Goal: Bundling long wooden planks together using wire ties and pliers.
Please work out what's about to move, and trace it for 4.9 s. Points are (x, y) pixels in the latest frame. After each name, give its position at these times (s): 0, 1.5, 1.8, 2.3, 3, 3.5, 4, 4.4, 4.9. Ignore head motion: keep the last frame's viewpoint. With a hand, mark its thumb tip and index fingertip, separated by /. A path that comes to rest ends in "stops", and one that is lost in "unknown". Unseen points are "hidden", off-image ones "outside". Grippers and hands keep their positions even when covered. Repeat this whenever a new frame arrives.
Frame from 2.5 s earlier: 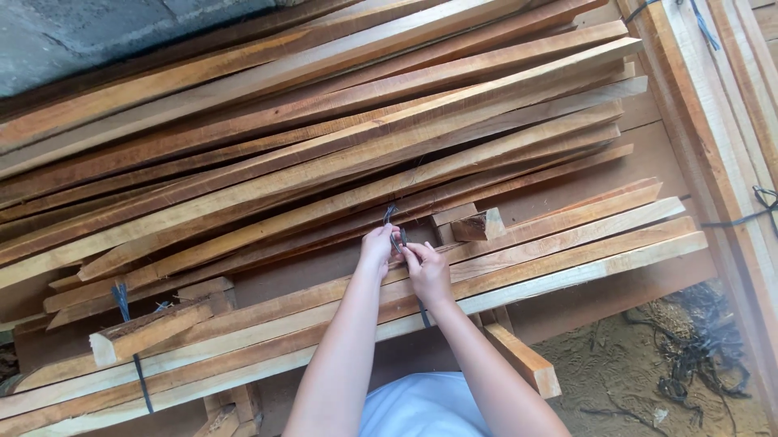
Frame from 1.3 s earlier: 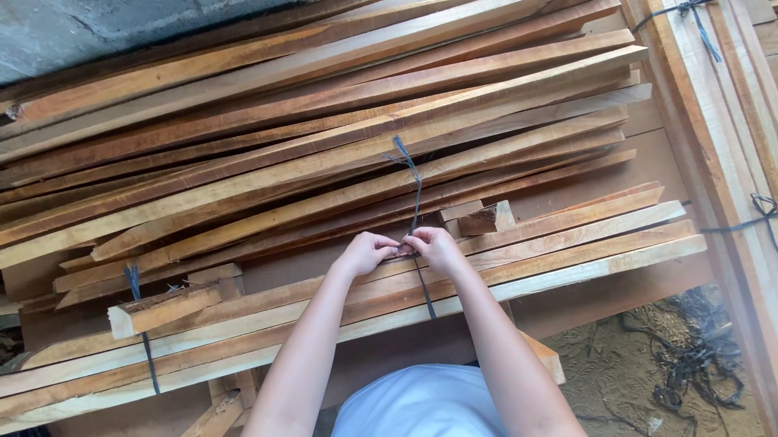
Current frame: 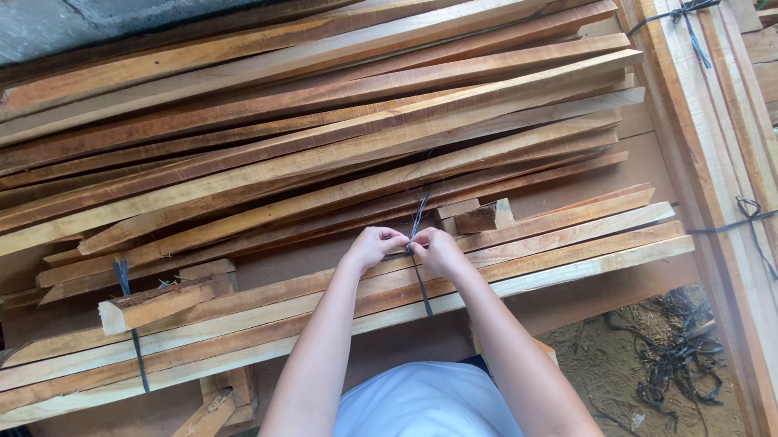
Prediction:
left hand: (405, 242)/(406, 240) (403, 241)/(406, 240) (392, 239)/(395, 241) (398, 229)/(398, 233) stops
right hand: (414, 248)/(413, 249) (413, 245)/(403, 242) (416, 268)/(412, 265) (407, 264)/(407, 259) (410, 270)/(407, 259) (408, 270)/(409, 269) (409, 271)/(406, 271) (408, 269)/(406, 270) (404, 274)/(403, 261)

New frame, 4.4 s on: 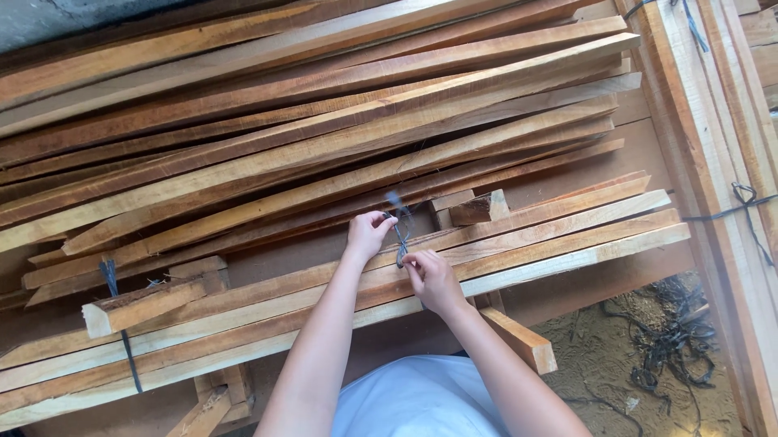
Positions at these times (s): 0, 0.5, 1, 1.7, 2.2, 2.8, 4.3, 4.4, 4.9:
bundle of long wooden planks: (301, 316) (301, 316) (301, 316) (301, 316) (301, 316) (287, 315) (326, 370) (330, 364) (318, 350)
black plastic twine tie: (402, 249) (402, 247) (405, 245) (407, 249) (430, 282) stops
left hand: (393, 222)/(393, 224) (393, 223)/(393, 225) (392, 223)/(392, 224) (393, 220)/(393, 221) (359, 251)/(345, 237) (336, 288)/(312, 277) (285, 353)/(292, 345) (293, 378)/(310, 366) (289, 353)/(317, 318)
right hand: (406, 265)/(404, 266) (401, 269)/(401, 256) (405, 254)/(405, 253) (402, 271)/(411, 275) (358, 253)/(362, 235) (358, 277)/(385, 256) (385, 331)/(389, 273) (392, 330)/(394, 272) (396, 324)/(394, 283)

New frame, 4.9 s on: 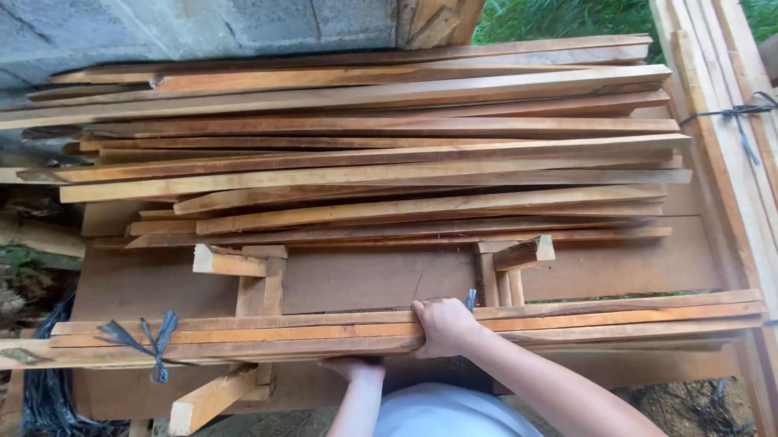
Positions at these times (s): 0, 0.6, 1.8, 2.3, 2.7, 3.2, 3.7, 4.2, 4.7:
bundle of long wooden planks: (359, 336) (351, 324) (312, 327) (295, 320) (255, 336) (231, 328) (215, 325) (238, 332) (310, 322)
left hand: (315, 352)/(343, 330) (311, 335)/(348, 316) (280, 403)/(288, 401) (125, 341)/(185, 327) (136, 347)/(179, 322) (129, 356)/(169, 329) (60, 348)/(118, 327) (95, 346)/(152, 336) (284, 375)/(316, 356)
right hand: (416, 354)/(421, 315) (418, 339)/(419, 305) (343, 314)/(357, 300) (157, 299)/(190, 304) (135, 307)/(184, 316) (121, 312)/(170, 319) (118, 311)/(163, 314) (124, 313)/(164, 316) (304, 302)/(322, 301)

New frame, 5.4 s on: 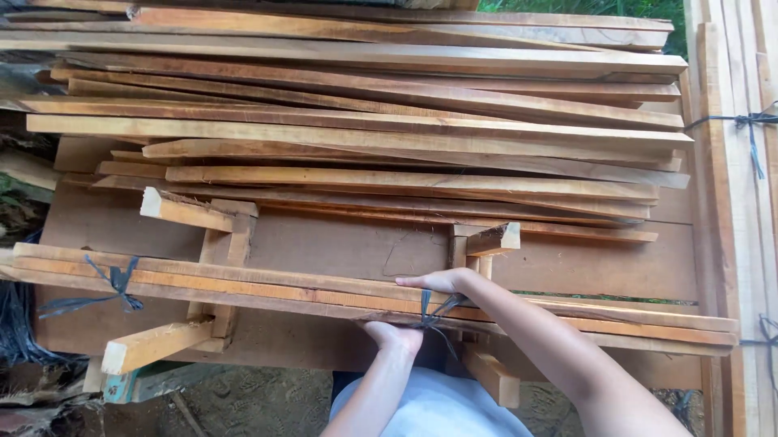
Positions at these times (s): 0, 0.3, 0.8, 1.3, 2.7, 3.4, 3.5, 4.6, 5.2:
bundle of long wooden planks: (328, 297) (326, 293) (317, 293) (319, 299) (300, 265) (297, 272) (296, 279) (298, 276) (288, 292)
left hand: (355, 308)/(386, 295) (344, 313)/(378, 298) (283, 271)/(298, 288) (291, 282)/(308, 301) (309, 283)/(334, 315) (427, 281)/(410, 279) (429, 283)/(406, 277) (215, 288)/(240, 309) (199, 304)/(240, 299)
right hand: (393, 285)/(412, 292) (402, 276)/(418, 286) (358, 273)/(364, 277) (346, 269)/(383, 284) (347, 232)/(351, 231) (462, 308)/(442, 292) (463, 308)/(444, 299) (245, 275)/(261, 231) (214, 262)/(259, 251)

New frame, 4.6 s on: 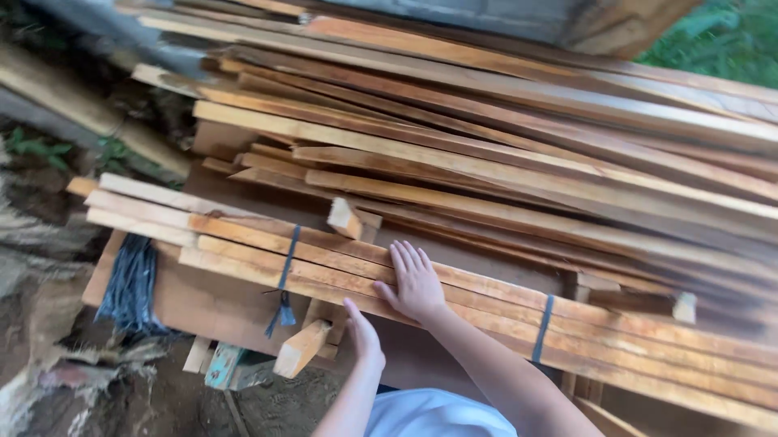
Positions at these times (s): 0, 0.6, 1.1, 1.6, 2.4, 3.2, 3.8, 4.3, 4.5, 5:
bundle of long wooden planks: (425, 297) (410, 310) (418, 305) (428, 307) (422, 304) (422, 321) (418, 285) (430, 287) stops
left hand: (344, 293)/(348, 315) (328, 306)/(353, 306) (332, 285)/(359, 300) (358, 305)/(386, 309) (365, 308)/(388, 312) (368, 335)/(387, 327) (409, 285)/(416, 283) (498, 332)/(499, 288) (482, 317)/(493, 275) (487, 318)/(488, 281)
right hand: (375, 287)/(394, 246) (347, 268)/(375, 262) (446, 288)/(466, 292) (453, 286)/(471, 288) (453, 296)/(469, 286) (467, 348)/(473, 305) (466, 321)/(477, 279) (509, 330)/(533, 280) (520, 325)/(547, 291) (516, 327)/(546, 292)

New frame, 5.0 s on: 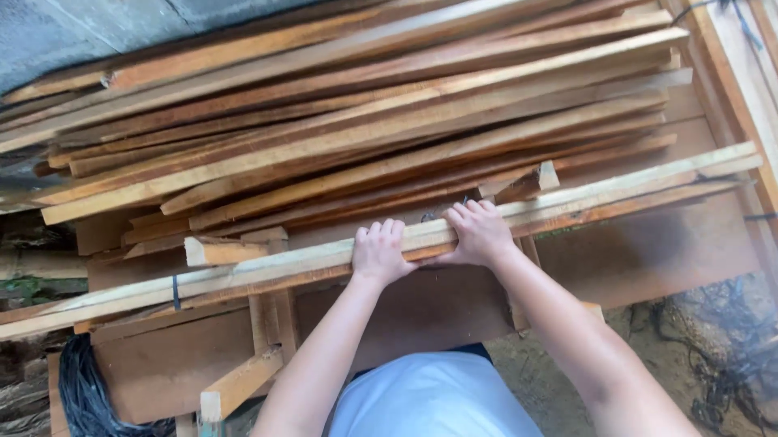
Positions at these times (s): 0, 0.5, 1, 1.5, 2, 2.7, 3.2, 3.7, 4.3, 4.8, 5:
bundle of long wooden planks: (346, 261) (347, 265) (353, 266) (355, 287) (348, 275) (347, 269) (340, 268) (317, 280) (317, 294) (310, 285) (309, 279)
left hand: (414, 264)/(398, 231) (416, 268)/(401, 231) (401, 293)/(405, 297) (364, 282)/(366, 303) (348, 281)/(369, 278) (342, 264)/(360, 278) (322, 267)/(348, 283) (293, 373)/(292, 364) (116, 338)/(164, 341) (126, 338)/(163, 338) (119, 330)/(168, 327)
right hand: (436, 259)/(446, 216) (444, 268)/(455, 227) (443, 272)/(455, 235) (405, 254)/(420, 236) (388, 247)/(425, 238) (406, 225)/(425, 228) (407, 217)/(429, 219) (311, 278)/(315, 277) (145, 322)/(193, 289) (133, 316)/(190, 284) (175, 309)/(161, 276)

